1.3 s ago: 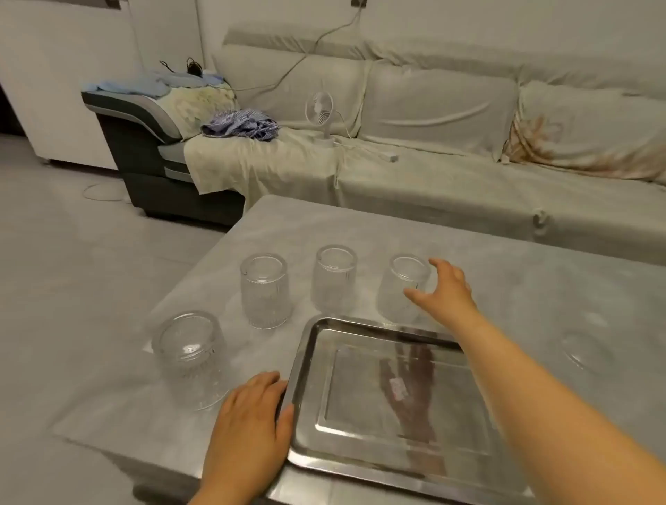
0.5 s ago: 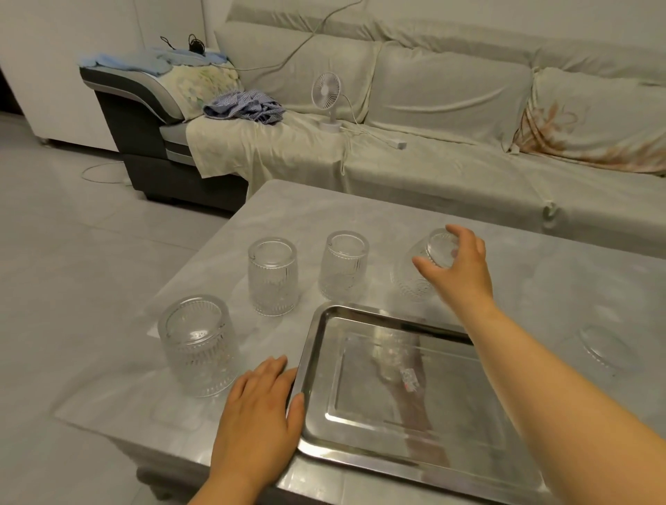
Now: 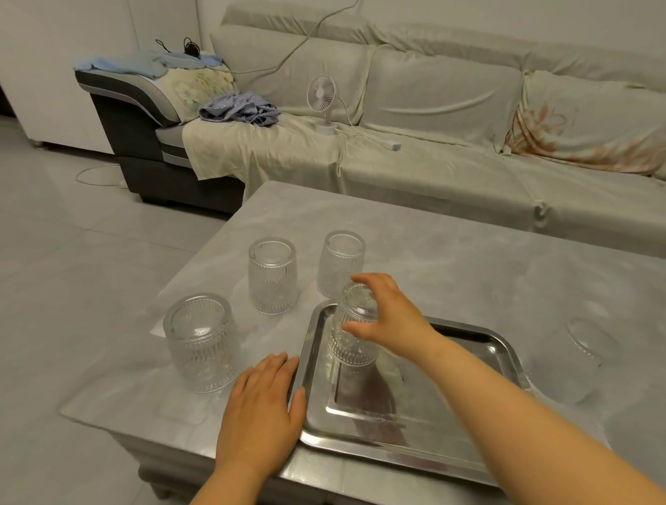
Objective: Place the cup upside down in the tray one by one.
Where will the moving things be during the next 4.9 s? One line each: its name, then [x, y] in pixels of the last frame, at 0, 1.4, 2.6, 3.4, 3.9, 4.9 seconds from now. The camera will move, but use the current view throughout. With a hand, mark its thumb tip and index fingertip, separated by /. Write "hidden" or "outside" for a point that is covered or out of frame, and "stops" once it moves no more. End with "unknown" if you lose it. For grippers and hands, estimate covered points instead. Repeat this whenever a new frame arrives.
clear ribbed glass cup: [572, 360] [574, 360] [424, 339] [432, 332] stops
clear ribbed glass cup: hidden outside outside outside [619, 361] [489, 350]
left hand: [301, 375]/[298, 340] [373, 438]/[363, 439] [315, 413]/[300, 381] [379, 426]/[354, 444] [345, 417]/[315, 399] [313, 421]/[297, 401]
right hand: [338, 323]/[347, 269] [558, 346]/[580, 314] [414, 326]/[429, 283] [653, 421]/outside [601, 353]/[639, 309] [470, 338]/[490, 290]

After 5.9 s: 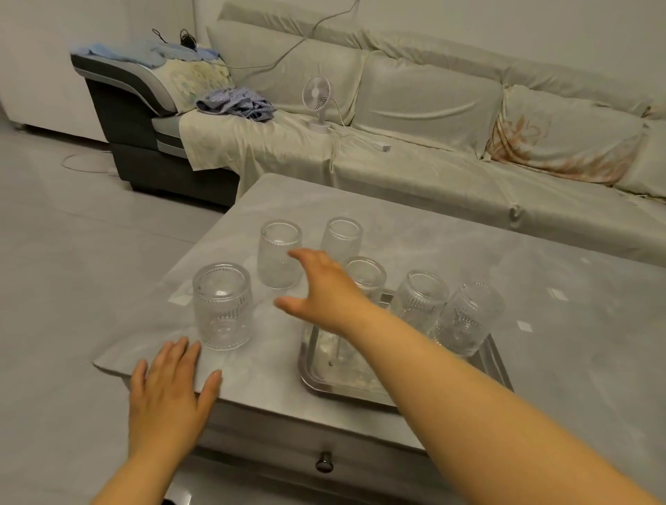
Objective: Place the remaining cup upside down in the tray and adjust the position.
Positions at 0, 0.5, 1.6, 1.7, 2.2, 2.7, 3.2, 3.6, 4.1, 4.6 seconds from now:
clear ribbed glass cup: [223, 305] [219, 308] [361, 345] [358, 342] stops
clear ribbed glass cup: [280, 254] [280, 254] [280, 254] [280, 254] [280, 254] [278, 253] [280, 248] [374, 238] [437, 347] [415, 353]
left hand: [221, 366]/[192, 352] [217, 368]/[194, 354] [325, 383]/[297, 338] [325, 381]/[297, 341] [276, 352]/[259, 345] [256, 361]/[252, 365] [260, 360]/[253, 360] [293, 363]/[286, 332] [338, 368]/[310, 343] [314, 372]/[307, 345]
right hand: [273, 297]/[286, 245] [193, 305]/[204, 254] [344, 342]/[345, 290] [343, 336]/[346, 287] [332, 289]/[342, 249] [265, 247]/[280, 208] [267, 237]/[288, 199] [371, 233]/[386, 171] [433, 350]/[433, 285] [410, 358]/[409, 296]

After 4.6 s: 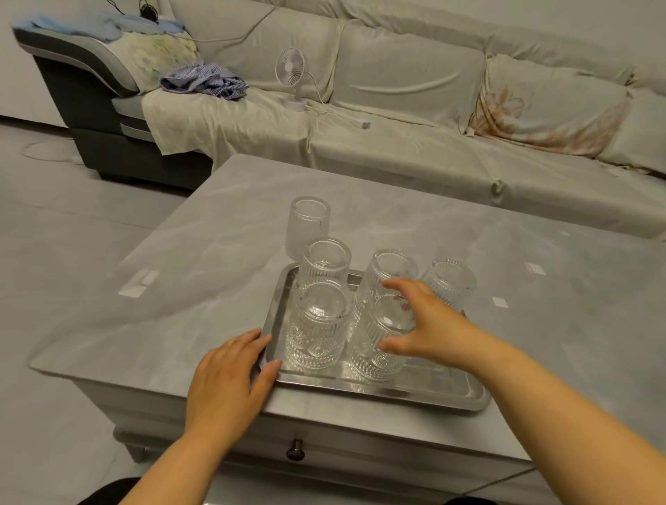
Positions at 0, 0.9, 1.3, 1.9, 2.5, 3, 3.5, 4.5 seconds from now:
clear ribbed glass cup: [324, 266] [324, 266] [324, 266] [324, 266] [324, 266] [324, 266] [323, 266] [344, 270]
clear ribbed glass cup: [318, 324] [318, 324] [318, 324] [318, 324] [318, 324] [318, 324] [318, 325] [339, 327]
clear ribbed glass cup: [308, 227] [303, 229] [317, 200] [497, 282] [450, 349] stops
left hand: [275, 361]/[268, 334] [260, 326]/[262, 302] [266, 324]/[263, 302] [264, 329]/[263, 309] [267, 332]/[264, 312] [264, 322]/[261, 292] [318, 279]/[302, 255] [322, 265]/[341, 263]
right hand: [373, 342]/[373, 277] [291, 225]/[307, 191] [304, 196]/[325, 160] [496, 284]/[502, 216] [446, 352]/[449, 295] [511, 336]/[499, 320] [474, 371]/[468, 344] [484, 385]/[472, 356]

